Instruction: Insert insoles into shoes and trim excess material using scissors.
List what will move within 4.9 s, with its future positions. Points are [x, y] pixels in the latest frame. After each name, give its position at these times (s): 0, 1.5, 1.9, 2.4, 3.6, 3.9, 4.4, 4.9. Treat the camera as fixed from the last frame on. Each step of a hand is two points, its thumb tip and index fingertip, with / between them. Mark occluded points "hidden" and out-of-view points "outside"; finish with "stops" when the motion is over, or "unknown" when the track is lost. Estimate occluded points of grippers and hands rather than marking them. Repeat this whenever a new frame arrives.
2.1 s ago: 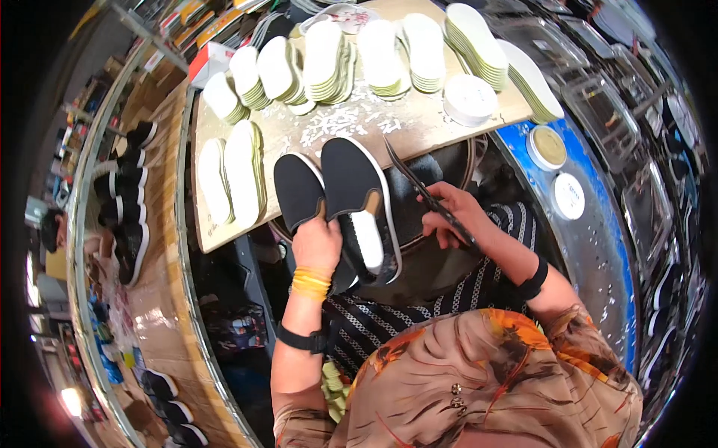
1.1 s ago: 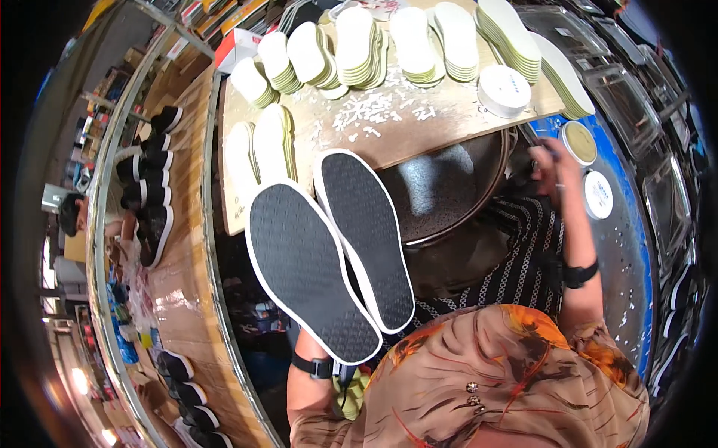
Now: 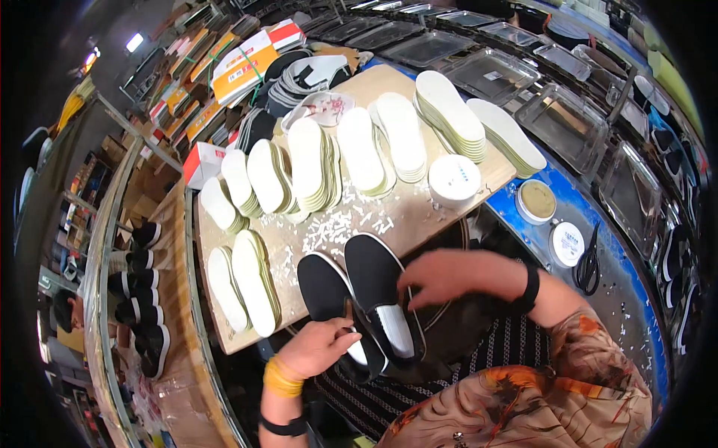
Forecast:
pair of black slip-on shoes: [359, 305] [345, 351] [345, 351] [356, 306] [343, 325] [347, 328] [123, 392] [78, 236]
white and green insole: hidden [313, 395] [336, 335] [339, 311] [350, 320] [347, 321] [146, 381] hidden
white and green insole: hidden [458, 324] [394, 339] [389, 307] [397, 317] [397, 311] [162, 329] hidden
left hand: [357, 337]/[351, 328] [293, 429]/[294, 421] [349, 358]/[346, 345] [345, 341]/[345, 335] [424, 348]/[391, 341] [414, 344]/[391, 340] [214, 399]/[183, 417] [81, 220]/[59, 212]
right hand: [415, 310]/[403, 290] [538, 305]/[523, 292] [426, 377]/[397, 379] [415, 339]/[414, 337] [442, 284]/[433, 272] [446, 279]/[439, 266] [431, 300]/[430, 294] [439, 312]/[450, 303]

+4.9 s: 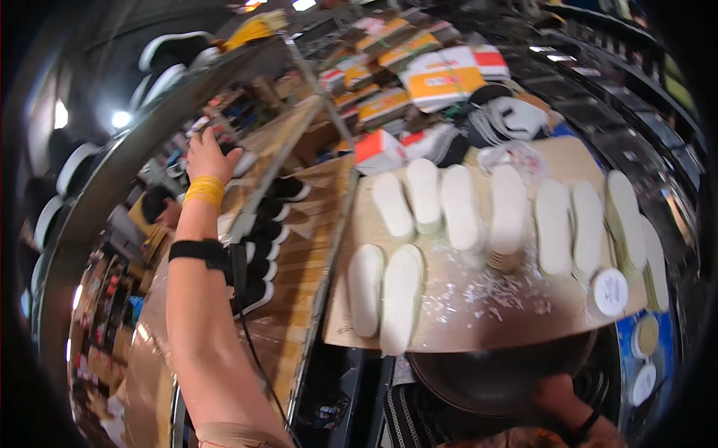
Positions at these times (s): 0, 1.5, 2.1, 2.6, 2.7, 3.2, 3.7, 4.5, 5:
black scissors: [644, 405] [644, 405] [644, 405] [644, 405] [644, 405] [644, 405] [647, 396] [519, 398] [648, 401]
pair of black slip-on shoes: hidden hidden hidden hidden [664, 331] [484, 366] [483, 360] [410, 416] [435, 391]
round white jar lid: [644, 383] [644, 325] [651, 334] stops
left hand: [235, 151]/[207, 129] [498, 402]/[494, 393] [497, 400]/[494, 393] [508, 393]/[505, 382] [517, 386]/[513, 367] [431, 369]/[431, 367] [474, 360]/[458, 367] [408, 419]/[412, 411] [449, 413]/[455, 406]
right hand: [531, 396]/[542, 392] [629, 339]/[655, 315] unknown

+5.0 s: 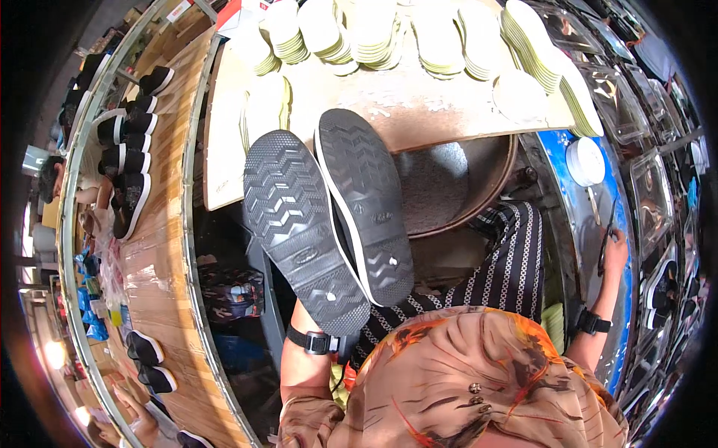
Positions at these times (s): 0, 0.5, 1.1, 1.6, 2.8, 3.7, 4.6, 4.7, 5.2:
pair of black slip-on shoes: [328, 218] [329, 205] [369, 181] [370, 184] [370, 184] [386, 183] [179, 425] [182, 430] hidden
white and green insole: hidden hidden hidden [320, 14] [226, 154] hidden hidden hidden hidden
white and green insole: hidden hidden [372, 5] [371, 3] [496, 84] hidden hidden hidden hidden
left hand: [350, 240]/[356, 231] [366, 224]/[370, 218] [343, 186]/[343, 170] [336, 55]/[331, 40] [157, 238]/[167, 235] [414, 287]/[398, 233] [180, 414]/[166, 416] [178, 407]/[166, 407] [349, 241]/[347, 232]
right hand: [605, 231]/[613, 228] [574, 201]/[579, 184] [421, 173]/[412, 153] [371, 52]/[376, 48] [615, 97]/[601, 75] [453, 179]/[446, 170] [464, 176]/[463, 171] [461, 180]/[464, 177] [572, 138]/[568, 131]

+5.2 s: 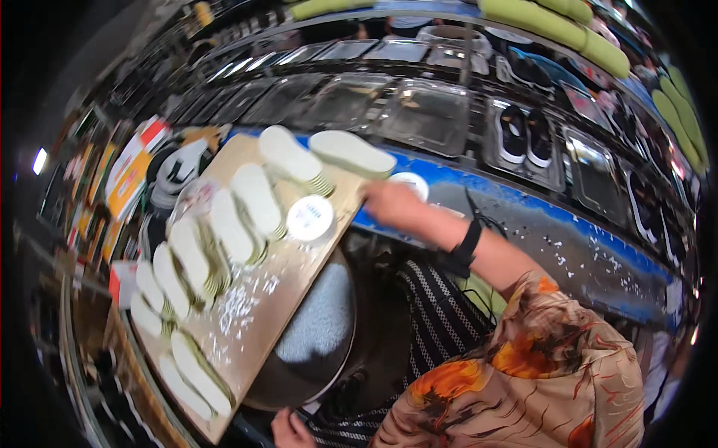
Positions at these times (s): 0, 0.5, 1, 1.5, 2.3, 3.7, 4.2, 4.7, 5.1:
black scissors: [478, 215] [478, 215] [478, 215] [478, 215] [478, 215] [475, 236] [486, 215] [312, 374] [407, 233]
pair of black slip-on shoes: [525, 137] [517, 126] [504, 129] [315, 288] [275, 370] [285, 367] [267, 396] [287, 446] [283, 438]
left hand: [293, 415]/[288, 411] [318, 372]/[316, 375] [317, 375]/[316, 373] [299, 369]/[289, 353] [313, 388]/[307, 382] [292, 379]/[287, 392] [264, 412]/[265, 404] outside/[296, 441] outside/[297, 435]
right hand: [372, 203]/[366, 199] [508, 134]/[511, 122] [497, 142]/[507, 139] [380, 342]/[391, 334] [335, 363]/[302, 356] [461, 232]/[463, 210] [488, 221]/[482, 208] [323, 392]/[305, 364] [408, 241]/[407, 224]

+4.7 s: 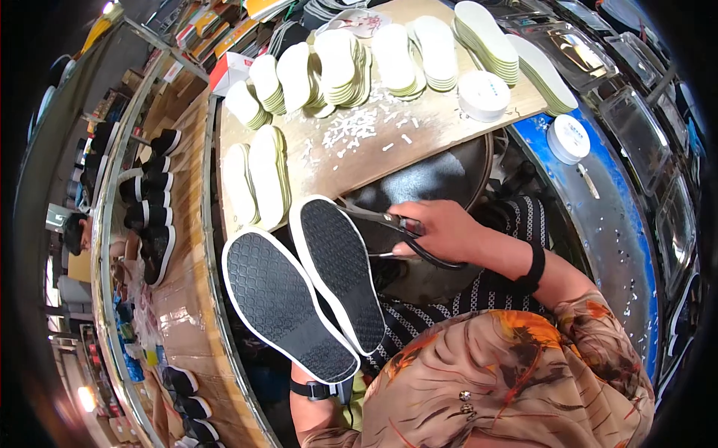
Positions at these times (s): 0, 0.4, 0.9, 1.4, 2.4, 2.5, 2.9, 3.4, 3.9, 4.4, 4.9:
black scissors: [402, 227] [546, 174] [602, 240] hidden hidden hidden hidden hidden hidden [597, 226] [597, 226]
pair of black slip-on shoes: [312, 289] [317, 278] [336, 236] [348, 201] [356, 203] stops
white and green insole: hidden hidden hidden hidden [219, 211] [228, 228] [324, 269] [329, 246] [329, 192] [332, 164] [327, 163]
white and green insole: hidden hidden hidden hidden [385, 87] [408, 100] [386, 217] [385, 246] [390, 252] stops
left hand: [304, 302]/[323, 289] [310, 295]/[331, 283] [323, 266]/[348, 256] [332, 228]/[326, 210] [193, 261]/[199, 255] [189, 279]/[198, 272] [311, 325]/[309, 312] [327, 293]/[330, 270] [331, 216]/[330, 213] [332, 193]/[330, 193] [329, 203]/[338, 170]
right hand: [401, 252]/[400, 214] [553, 176]/[558, 162] [600, 216]/[610, 204] [385, 197]/[381, 176] [455, 41]/[440, 25] [501, 39]/[483, 18] [435, 266]/[419, 244] [422, 309]/[382, 292] [424, 308]/[399, 301] [420, 313]/[401, 304] [420, 311]/[401, 296]

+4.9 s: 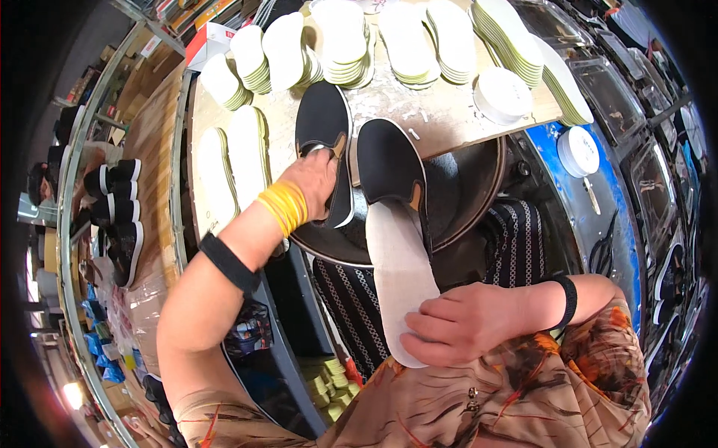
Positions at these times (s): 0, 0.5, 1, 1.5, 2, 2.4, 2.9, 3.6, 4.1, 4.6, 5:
pair of black slip-on shoes: [359, 168] [359, 168] [360, 170] [360, 174] [367, 165] [376, 188] hidden hidden hidden hidden hidden
pair of black slip-on shoes: hidden hidden hidden hidden hidden hidden hidden [685, 252] [671, 234] [629, 160] [402, 215]
white and green insole: [317, 155] [322, 175] [322, 175] [322, 175] [322, 159] [349, 209] hidden hidden hidden hidden hidden
white and green insole: [403, 280] [415, 261] [398, 247] [394, 211] [407, 244] [412, 241] hidden hidden hidden hidden hidden
left hand: [318, 202]/[330, 164] [377, 277]/[373, 256] [387, 293]/[386, 281] [399, 285]/[402, 272] [353, 179]/[340, 171] [386, 213]/[372, 201] unknown
right hand: [435, 342]/[417, 329] [443, 323]/[421, 311] [409, 292]/[412, 281] [412, 257]/[408, 251] [404, 240]/[400, 233] [418, 221]/[407, 205] [354, 307]/[341, 297] [593, 191]/[589, 176] [656, 232]/[657, 240] [589, 223]/[606, 221] [429, 274]/[419, 262]

